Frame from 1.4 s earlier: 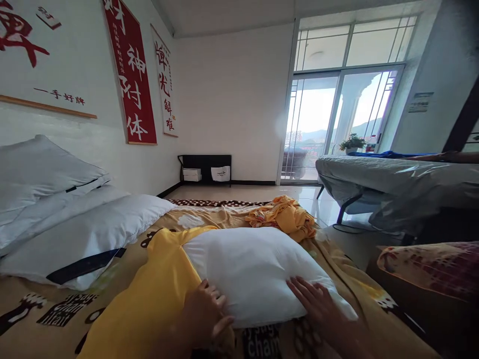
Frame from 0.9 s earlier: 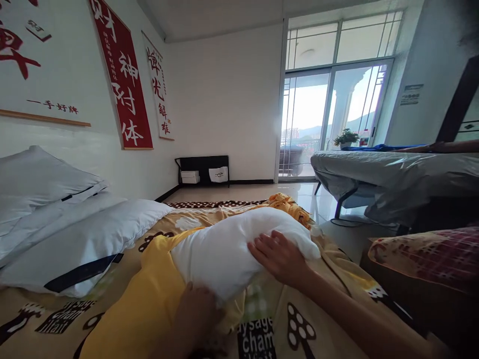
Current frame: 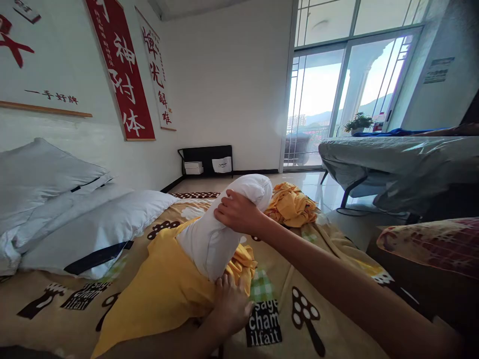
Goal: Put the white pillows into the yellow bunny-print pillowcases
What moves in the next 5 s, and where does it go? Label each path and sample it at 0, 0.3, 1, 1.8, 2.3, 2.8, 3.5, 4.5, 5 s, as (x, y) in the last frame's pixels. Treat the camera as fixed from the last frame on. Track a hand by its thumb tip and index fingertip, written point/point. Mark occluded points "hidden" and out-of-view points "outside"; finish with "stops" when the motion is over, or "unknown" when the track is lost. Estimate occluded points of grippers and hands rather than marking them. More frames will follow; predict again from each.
white pillow: (223, 227) (221, 220) (226, 226) (237, 246) (249, 272) (242, 272) (259, 249) (284, 333) (286, 309)
yellow printed pillowcase: (165, 284) (161, 283) (151, 279) (150, 274) (151, 280) (147, 282) (157, 255) (150, 249) (149, 245)
left hand: (254, 303)/(242, 284) (240, 279)/(235, 274) (225, 258)/(220, 261) (227, 249)/(213, 268) (248, 328)/(227, 315) (249, 335)/(233, 316) (246, 291)/(240, 293) (202, 262)/(197, 247) (206, 236)/(200, 232)
right hand: (219, 213)/(222, 215) (219, 202)/(222, 205) (234, 218)/(235, 218) (257, 244)/(252, 244) unknown

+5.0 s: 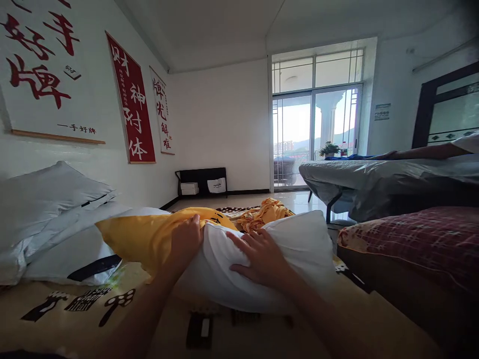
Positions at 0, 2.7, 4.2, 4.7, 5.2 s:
white pillow: (251, 264) (221, 267) (224, 278) stops
yellow printed pillowcase: (159, 237) (214, 226) (226, 227) (222, 231) (219, 242)
left hand: (201, 223)/(197, 223) (183, 265)/(182, 258) (177, 227)/(179, 231) (172, 243)/(175, 249) (180, 266)/(183, 262)
right hand: (231, 269)/(227, 234) (222, 296)/(215, 287) (268, 229)/(261, 226) (272, 224)/(270, 227) unknown

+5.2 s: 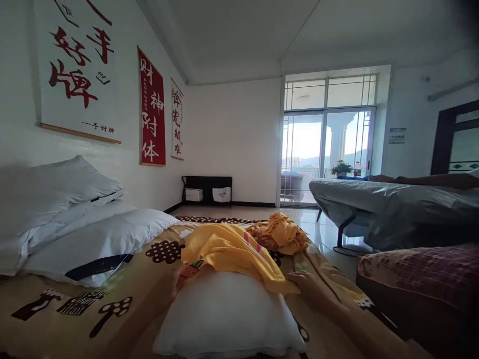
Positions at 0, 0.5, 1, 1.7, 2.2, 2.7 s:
yellow printed pillowcase: (228, 254) (231, 232) (232, 257) (228, 260) (225, 256) (225, 264)
left hand: (186, 277)/(189, 272) (174, 230)/(174, 233) (174, 288)/(168, 299) (171, 320)/(194, 303) (186, 287)/(194, 288) (181, 309)/(193, 313)

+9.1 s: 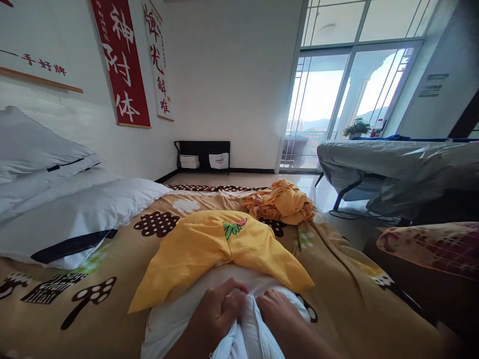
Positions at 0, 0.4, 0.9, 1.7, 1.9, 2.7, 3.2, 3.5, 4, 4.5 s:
left hand: (246, 294)/(249, 301) (247, 301)/(251, 308) (256, 307)/(246, 320) (252, 316)/(248, 311) (257, 314)/(250, 314) (265, 312)/(248, 310) (246, 327)/(249, 316) (250, 322)/(251, 318) (259, 314)/(257, 313) (241, 328)/(252, 322)
right hand: (258, 322)/(256, 324) (259, 318)/(256, 326) (254, 321)/(257, 333) (257, 328)/(257, 335) (260, 326)/(258, 336) (260, 328)/(259, 336) (260, 334)/(254, 338) (259, 333)/(254, 338) (256, 334)/(257, 341) (258, 329)/(254, 336)

